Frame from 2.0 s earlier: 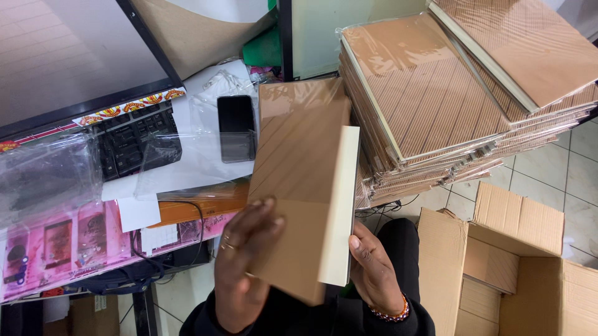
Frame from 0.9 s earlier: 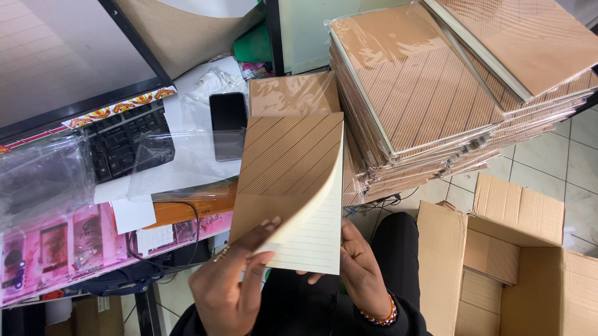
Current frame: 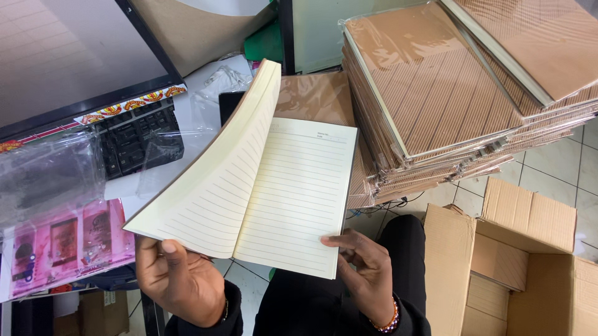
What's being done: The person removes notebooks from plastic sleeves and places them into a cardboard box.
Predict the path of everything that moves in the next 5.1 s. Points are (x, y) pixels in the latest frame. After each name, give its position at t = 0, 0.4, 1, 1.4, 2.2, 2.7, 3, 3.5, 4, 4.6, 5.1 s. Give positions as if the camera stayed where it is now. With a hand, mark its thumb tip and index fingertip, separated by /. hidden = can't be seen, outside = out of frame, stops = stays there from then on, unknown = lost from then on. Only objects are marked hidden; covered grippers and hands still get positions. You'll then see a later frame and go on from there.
brown striped notebook: (266, 191) (265, 190) (267, 189) (268, 189) (270, 188) (293, 194) (286, 193) (285, 193) (303, 202) (309, 201) (324, 251)
left hand: (168, 242)/(158, 216) (174, 239)/(180, 223) (175, 235)/(178, 218) (176, 236)/(175, 212) (172, 243)/(179, 204) (214, 265)/(210, 245) (200, 256)/(210, 259) (190, 249)/(191, 250) (288, 287)/(307, 269) (258, 244)/(247, 210) (283, 278)/(279, 254)
right hand: (330, 251)/(324, 246) (332, 251)/(326, 245) (332, 255)/(330, 249) (333, 255)/(332, 247) (334, 255)/(332, 247) (350, 257)/(346, 224) (342, 260)/(342, 225) (342, 257)/(341, 224) (356, 262)/(349, 222) (334, 262)/(365, 205) (358, 285)/(354, 277)

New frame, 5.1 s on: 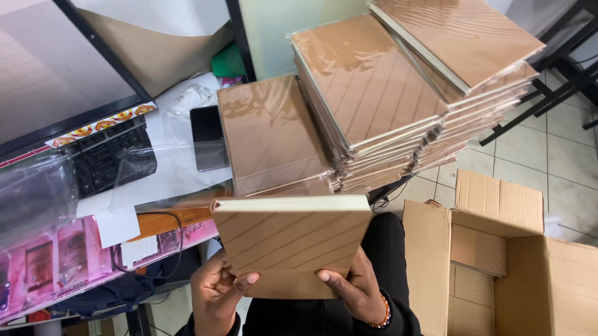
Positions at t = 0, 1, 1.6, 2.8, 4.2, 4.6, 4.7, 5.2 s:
brown striped notebook: (292, 245) (434, 250) (515, 268) (495, 279) (481, 248) (485, 248) (486, 248) (490, 251)
left hand: (254, 273)/(251, 252) (383, 280)/(371, 267) (446, 259)/(445, 243) (461, 253)/(459, 246) (463, 247)/(450, 239) (467, 248)/(452, 238) (470, 248)/(455, 238) (482, 236)/(468, 234)
right hand: (325, 272)/(323, 266) (469, 279)/(468, 260) (520, 301)/(524, 288) (498, 293)/(497, 294) (470, 250)/(480, 267) (481, 250)/(481, 271) (482, 251)/(479, 271) (478, 249)/(477, 268)

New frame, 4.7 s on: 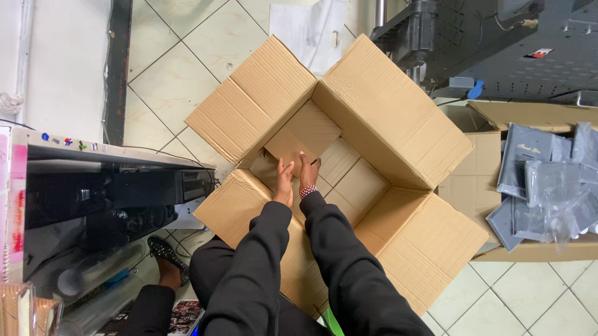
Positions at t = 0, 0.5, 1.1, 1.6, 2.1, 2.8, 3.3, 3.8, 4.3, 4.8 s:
left hand: (292, 161)/(279, 157) (278, 165)/(274, 161) outside outside unknown
right hand: (301, 153)/(321, 158) (296, 160)/(317, 162) (232, 265)/(236, 226) outside unknown

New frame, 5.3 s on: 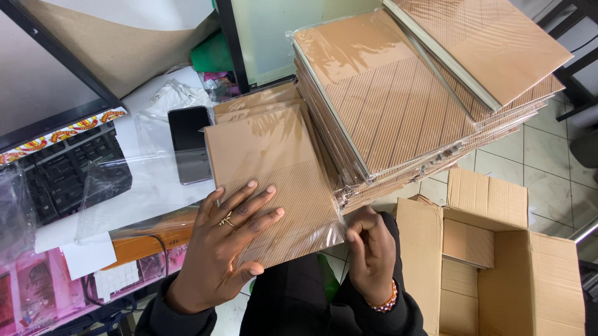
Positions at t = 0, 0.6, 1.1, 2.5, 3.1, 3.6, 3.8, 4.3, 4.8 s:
brown notebook in plastic sleeve: (273, 187) (272, 186) (277, 187) (284, 187) (286, 189) (282, 189) (283, 189) (283, 186) (280, 185)
left hand: (261, 269)/(283, 211) (266, 271)/(286, 209) (260, 207)/(283, 191) (263, 205)/(287, 191) (262, 204)/(285, 191) (265, 217)/(282, 205) (265, 216)/(282, 208) (261, 221)/(280, 211) (281, 286)/(272, 250)
right hand: (353, 233)/(351, 238) (326, 239)/(349, 220) (342, 240)/(339, 250) (322, 259)/(302, 262) (337, 281)/(323, 286) (299, 299)/(302, 268) (282, 288)/(289, 280) (292, 306)/(291, 304) (295, 285)/(294, 254)

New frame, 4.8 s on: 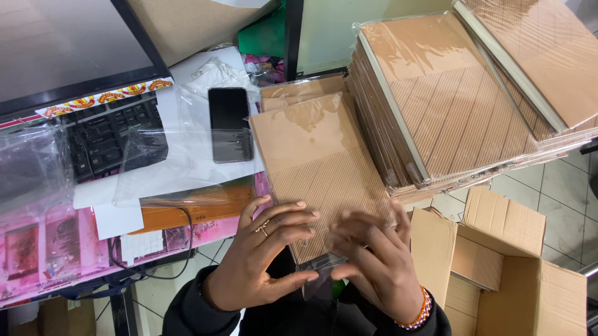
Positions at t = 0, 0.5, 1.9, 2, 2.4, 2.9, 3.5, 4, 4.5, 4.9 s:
brown notebook in plastic sleeve: (320, 175) (322, 176) (313, 206) (313, 208) (317, 213) (310, 224) (314, 223) (331, 232) (317, 244) (305, 239)
left hand: (319, 274)/(314, 238) (305, 240)/(299, 239) (224, 197)/(221, 177) (223, 198)/(228, 199) (222, 222)/(218, 214) (202, 232)/(206, 226) (209, 226)/(208, 230) (263, 168)/(270, 142) (264, 160)/(265, 166) (243, 152)/(245, 160)
right hand: (335, 276)/(332, 246) (339, 266)/(341, 254) (363, 260)/(359, 246) (363, 261)/(361, 239) (368, 261)/(369, 236) (370, 271)/(369, 252) (373, 269)/(378, 251) (398, 259)/(397, 242) (384, 260)/(372, 248) (380, 248)/(364, 232)

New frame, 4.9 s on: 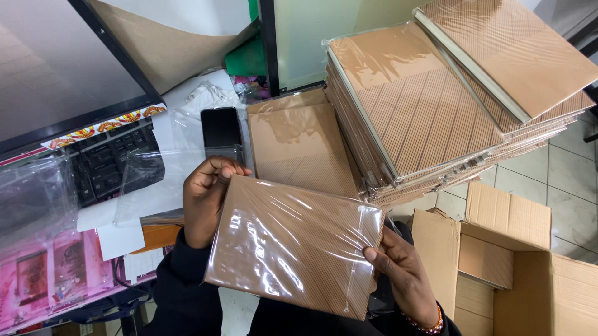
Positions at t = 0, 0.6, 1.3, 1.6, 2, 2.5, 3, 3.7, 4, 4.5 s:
brown notebook in plastic sleeve: (295, 245) (297, 236) (294, 236) (308, 244) (315, 249) (304, 252) (296, 259) (302, 226) (301, 230) (302, 239)
left hand: (230, 167)/(233, 175) (172, 244)/(208, 209) (166, 239)/(165, 241) (193, 225)/(211, 212) (239, 234)/(242, 231) (228, 187)/(235, 191) (211, 194)/(223, 201) (208, 252)/(209, 244) (205, 254)/(205, 255) (206, 272)/(206, 272)
right hand: (367, 249)/(353, 235) (369, 247)/(354, 232) (377, 258)/(372, 248) (377, 256)/(362, 238) (385, 246)/(369, 229) (375, 234)/(360, 221) (367, 241)/(357, 231) (380, 227)/(365, 216) (376, 232)/(364, 211) (373, 242)/(359, 222)

